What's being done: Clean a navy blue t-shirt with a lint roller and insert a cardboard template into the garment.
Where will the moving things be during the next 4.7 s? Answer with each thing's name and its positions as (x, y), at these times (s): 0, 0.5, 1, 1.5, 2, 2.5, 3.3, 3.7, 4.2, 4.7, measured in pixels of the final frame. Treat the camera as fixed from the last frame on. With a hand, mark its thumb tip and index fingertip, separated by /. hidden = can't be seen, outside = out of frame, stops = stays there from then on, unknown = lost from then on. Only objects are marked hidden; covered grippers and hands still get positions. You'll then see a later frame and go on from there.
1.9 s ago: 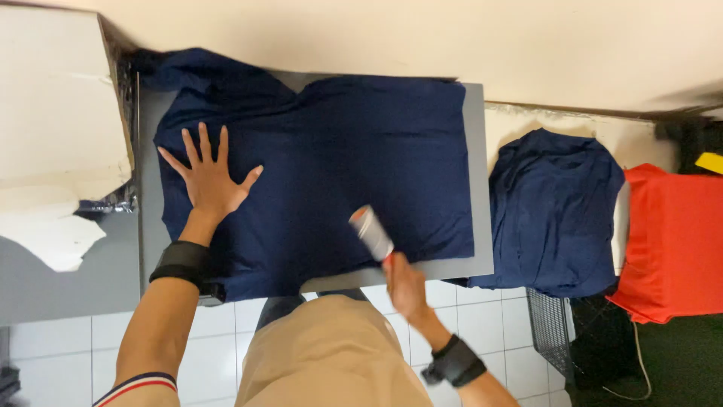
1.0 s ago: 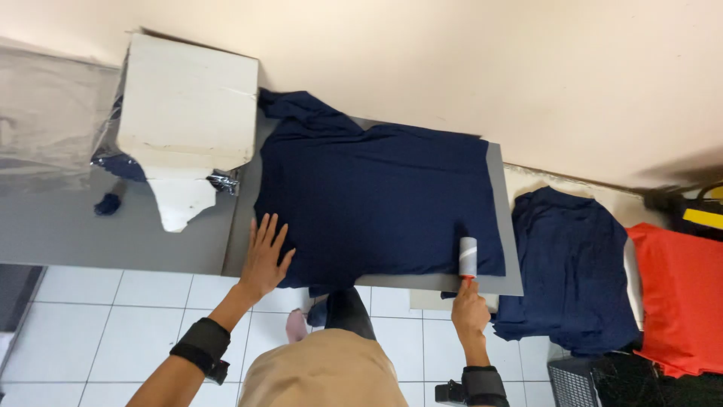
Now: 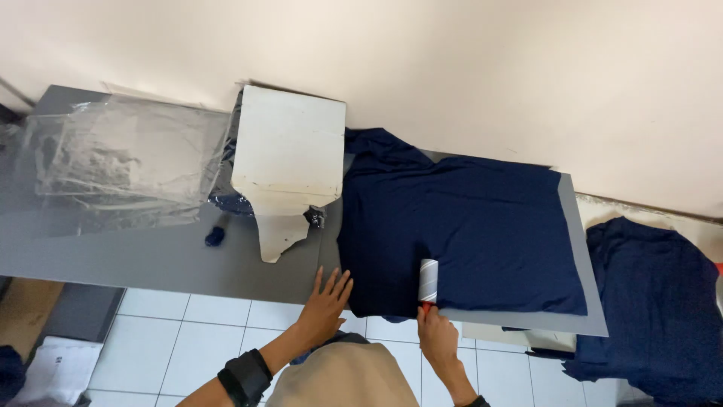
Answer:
lint roller with red handle: (428, 286) (385, 287) (498, 281) (372, 253) (382, 226) (444, 218) (534, 268) (440, 287) (627, 351) (638, 300)
left hand: (344, 325)/(350, 285) (333, 324)/(348, 293) (343, 317)/(349, 285) (346, 301)/(350, 260) (340, 311)/(354, 267) (335, 314)/(347, 265) (362, 299)/(352, 263) (374, 306)/(360, 272) (365, 298)/(347, 282) (401, 288)/(382, 281)
right hand: (418, 313)/(428, 325) (390, 310)/(399, 316) (474, 292)/(484, 306) (373, 270)/(384, 275) (375, 246)/(386, 253) (433, 236)/(445, 244) (513, 280)/(523, 291) (450, 317)/(461, 323) (609, 358)/(614, 377) (635, 313)/(643, 328)

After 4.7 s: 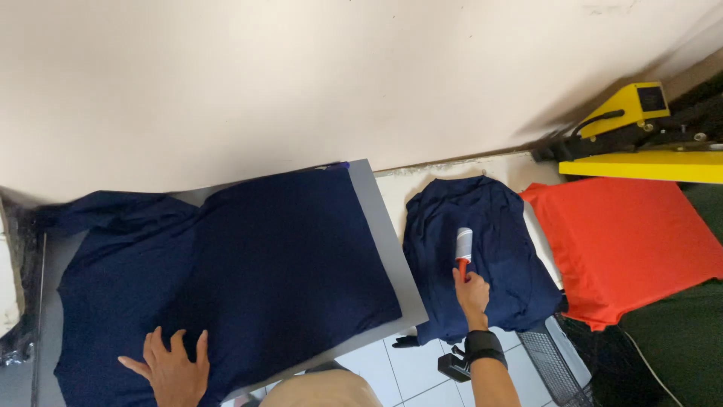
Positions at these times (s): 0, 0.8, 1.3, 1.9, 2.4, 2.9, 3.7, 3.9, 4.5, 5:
cardboard template: outside outside outside outside (215, 251) (305, 230) (272, 247) (269, 248) (258, 245) (259, 249)
left hand: (201, 337)/(178, 336) (189, 357)/(134, 354) (21, 354)/outside outside (118, 344)/(141, 308) (158, 340)/(132, 329) (181, 327)/(148, 327) (176, 327)/(153, 329) (156, 325)/(147, 334) (157, 326)/(148, 338)
right hand: (452, 271)/(461, 281) (360, 295)/(363, 266) unknown

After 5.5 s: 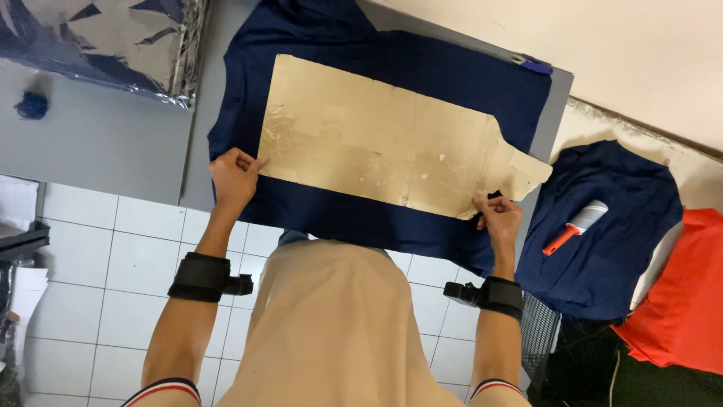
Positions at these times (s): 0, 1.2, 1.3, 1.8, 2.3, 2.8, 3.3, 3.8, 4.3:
navy blue t-shirt: (382, 141) (382, 141) (382, 141) (382, 141) (382, 142) (378, 143) (382, 130) (381, 132) (382, 123)
left hand: (266, 159)/(252, 166) (265, 161)/(252, 169) (266, 160)/(252, 168) (249, 204)/(223, 214) (259, 236)/(253, 229) (231, 195)/(229, 209) (235, 135)/(245, 144) (239, 131)/(230, 139) (240, 118)/(238, 136)
right hand: (475, 198)/(482, 206) (476, 201)/(482, 205) (477, 201)/(482, 206) (491, 247)/(512, 254) (495, 255)/(502, 255) (517, 248)/(519, 245) (515, 214)/(513, 216) (504, 209)/(502, 210) (512, 203)/(503, 202)

